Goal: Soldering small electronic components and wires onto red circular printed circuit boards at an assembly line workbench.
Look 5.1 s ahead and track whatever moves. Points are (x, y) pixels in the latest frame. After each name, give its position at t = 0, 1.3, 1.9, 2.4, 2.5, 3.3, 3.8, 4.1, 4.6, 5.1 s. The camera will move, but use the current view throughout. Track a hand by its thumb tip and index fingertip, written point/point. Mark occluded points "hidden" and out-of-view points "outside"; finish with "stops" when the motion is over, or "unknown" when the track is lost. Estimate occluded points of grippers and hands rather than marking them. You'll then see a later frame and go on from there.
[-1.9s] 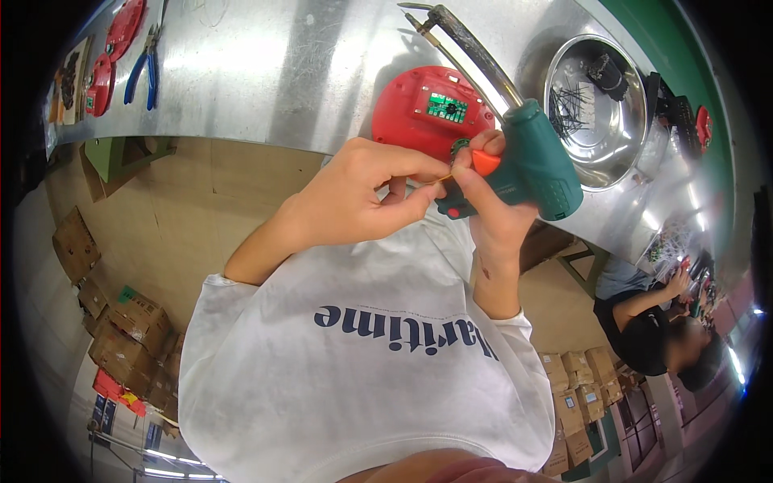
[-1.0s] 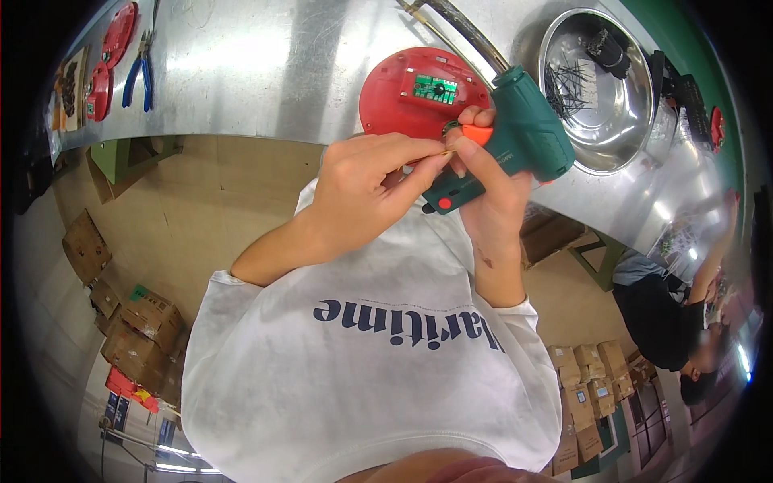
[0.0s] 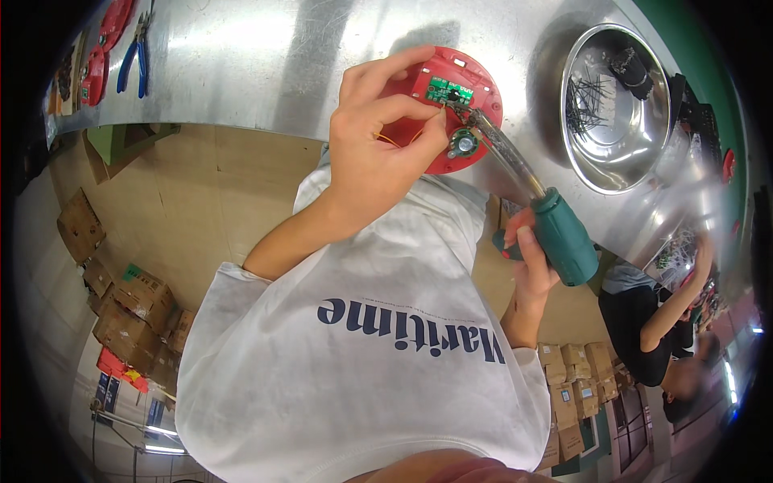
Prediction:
green soldering gun: (556, 226) (620, 264) (623, 263) (615, 259) (616, 258) (607, 243) stops
red disc with circuit board: (442, 109) (446, 109) (483, 106) hidden hidden hidden hidden hidden hidden hidden
left hand: (437, 120)/(441, 115) (434, 119)/(433, 113) (407, 72)/(449, 31) (572, 80)/(582, 68) (573, 80)/(581, 69) (599, 89)/(610, 90) (593, 100)/(611, 105) (588, 100)/(606, 106) (597, 106)/(609, 107) (592, 122)/(601, 117)
right hand: (522, 230)/(525, 206) (603, 266)/(604, 243) (607, 264)/(605, 246) (601, 259)/(599, 240) (601, 258)/(600, 239) (599, 239)/(592, 225) stops

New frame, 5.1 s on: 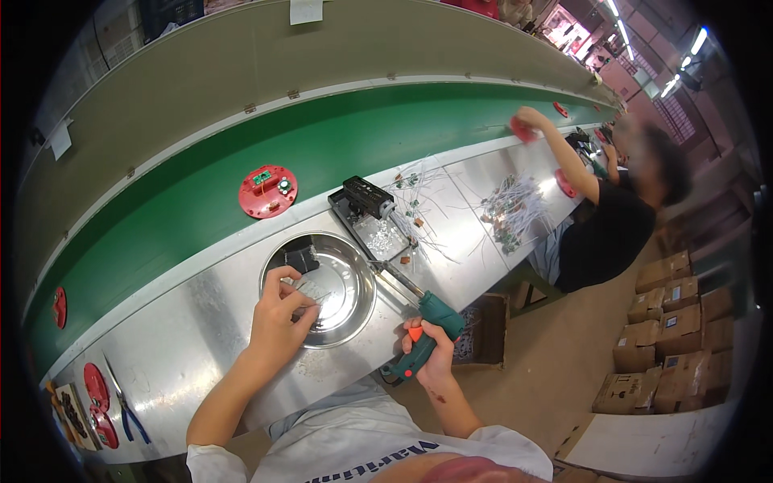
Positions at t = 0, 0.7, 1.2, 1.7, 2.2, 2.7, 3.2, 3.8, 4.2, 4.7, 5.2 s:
green soldering gun: (436, 314) (380, 339) (346, 348) (355, 337) (352, 325) (372, 335) (359, 355) (300, 363) (295, 363) (290, 355) (295, 360)
red disc with circuit board: (60, 307) (60, 307) (60, 307) (60, 307) (73, 293) (123, 272) (235, 394) (249, 390) stops
short thin black wire: (321, 299) (336, 363) (320, 383) hidden hidden hidden hidden hidden hidden hidden hidden
left hand: (315, 310)/(312, 305) (329, 377)/(328, 371) (316, 391)/(315, 388) (305, 396)/(303, 392) (89, 290)/(78, 303) (121, 276)/(113, 269) (241, 410)/(222, 386) (275, 408)/(275, 403) (284, 416)/(282, 408) (283, 409)/(280, 403) (282, 411)/(277, 403)
right hand: (426, 322)/(415, 324) (357, 363)/(357, 341) (324, 380)/(323, 359) (334, 366)/(336, 340) (336, 358)/(338, 334) (348, 366)/(351, 340) (341, 390)/(339, 361) (293, 400)/(284, 375) (290, 405)/(279, 377) (284, 392)/(280, 371) (287, 397)/(282, 373)

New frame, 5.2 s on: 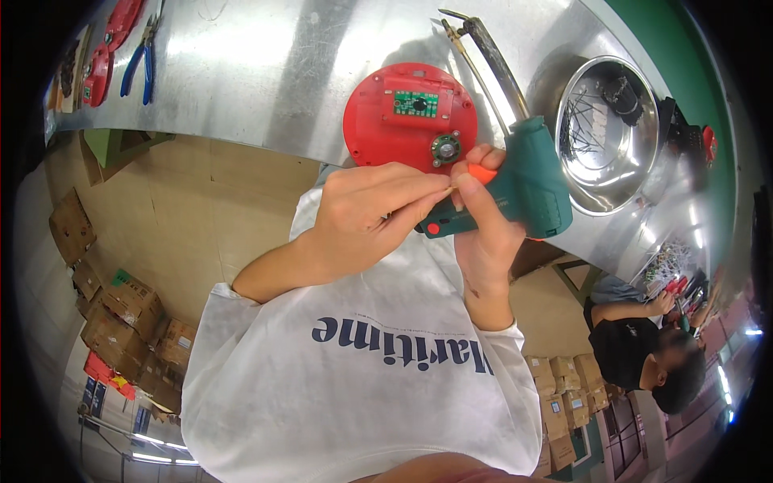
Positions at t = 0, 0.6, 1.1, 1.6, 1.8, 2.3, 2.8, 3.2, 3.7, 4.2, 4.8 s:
green soldering gun: (529, 169) (554, 234) (545, 246) (542, 249) (544, 243) (560, 249) (629, 342) (626, 293) (605, 271) stops
red disc with circuit board: (409, 121) (434, 131) (436, 129) (437, 130) (437, 130) (440, 131) (443, 137) (442, 143) hidden hidden hidden
left hand: (431, 192)/(441, 180) (429, 143)/(436, 135) (431, 139)/(431, 134) (431, 138)/(430, 133) (431, 137)/(430, 133) (428, 136)/(426, 131) (411, 125)/(412, 118) (407, 125)/(443, 87) (549, 0)/outside (557, 90)/(555, 84) (583, 141)/(584, 136)
right hand: (461, 185)/(488, 155) (517, 241)/(518, 222) (509, 249)/(508, 231) (496, 247)/(503, 238) (511, 251)/(512, 232) (531, 254)/(530, 232) (631, 303)/(633, 292) (621, 274)/(615, 259) (596, 267)/(590, 251) stops

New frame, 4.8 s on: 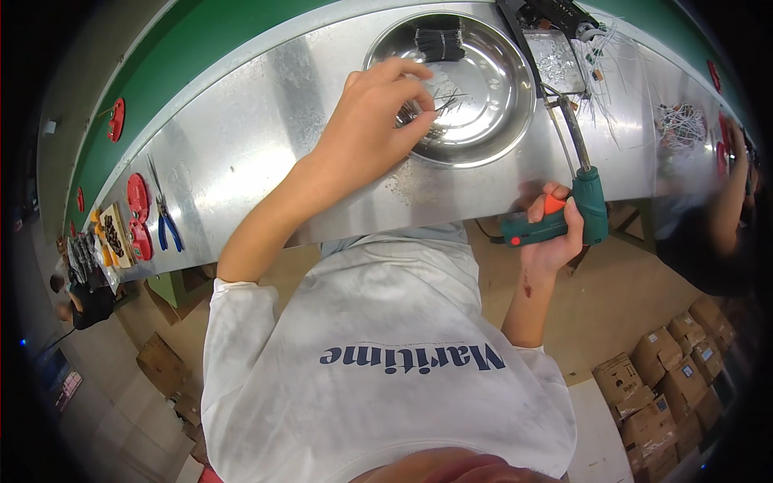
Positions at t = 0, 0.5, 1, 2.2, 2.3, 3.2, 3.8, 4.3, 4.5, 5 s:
green soldering gun: (587, 200) (531, 186) (508, 182) (519, 169) (510, 168) (417, 185) (376, 176) (381, 172) stops
red disc with circuit board: (116, 120) (116, 120) (116, 120) (207, 87) (223, 100) (324, 197) stops
short thin black wire: (442, 106) (439, 206) hidden hidden hidden hidden hidden hidden hidden hidden
left hand: (425, 111)/(423, 107) (425, 221)/(420, 216) (408, 228)/(407, 223) (195, 80)/(183, 69) (222, 94)/(212, 74) (332, 231)/(331, 219) (342, 242)/(341, 229) (346, 236)/(344, 226) stops
right hand: (572, 202)/(557, 193) (470, 209)/(487, 174) (443, 210)/(465, 171) (466, 191)/(485, 155) (460, 197)/(480, 158) (382, 237)/(384, 191) (351, 226)/(348, 188) (357, 217)/(357, 186) (358, 212)/(358, 187) (358, 210)/(357, 185)

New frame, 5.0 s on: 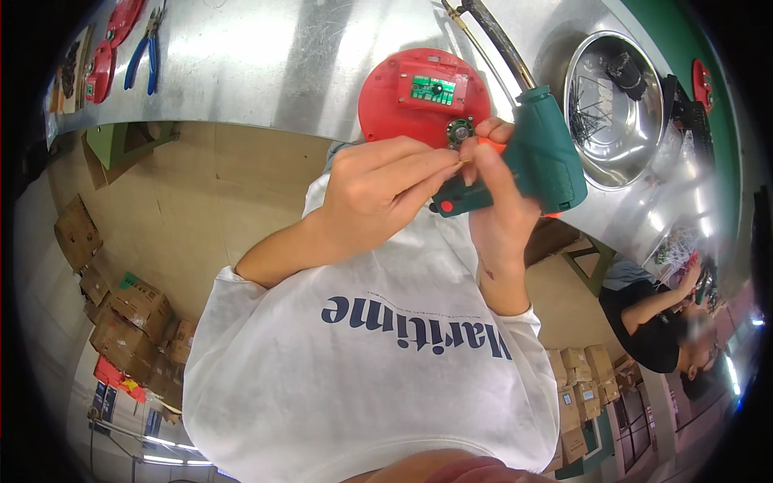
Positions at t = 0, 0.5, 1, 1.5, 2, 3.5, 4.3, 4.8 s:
green soldering gun: (543, 142) (557, 217) (555, 215) (551, 215) (550, 213) (560, 219) (610, 266) (624, 264)
left hand: (441, 166)/(448, 152) (426, 118)/(425, 114) (425, 117)/(424, 113) (424, 120)/(423, 117) (425, 118)/(423, 112) (423, 116)/(422, 111) (423, 117)/(420, 113) (400, 111)/(414, 72)
right hand: (481, 153)/(496, 127) (517, 225)/(517, 206) (519, 226)/(517, 210) (513, 224)/(516, 200) (515, 223)/(511, 195) (529, 236)/(522, 208) (594, 272)/(602, 241) (612, 267)/(609, 244)

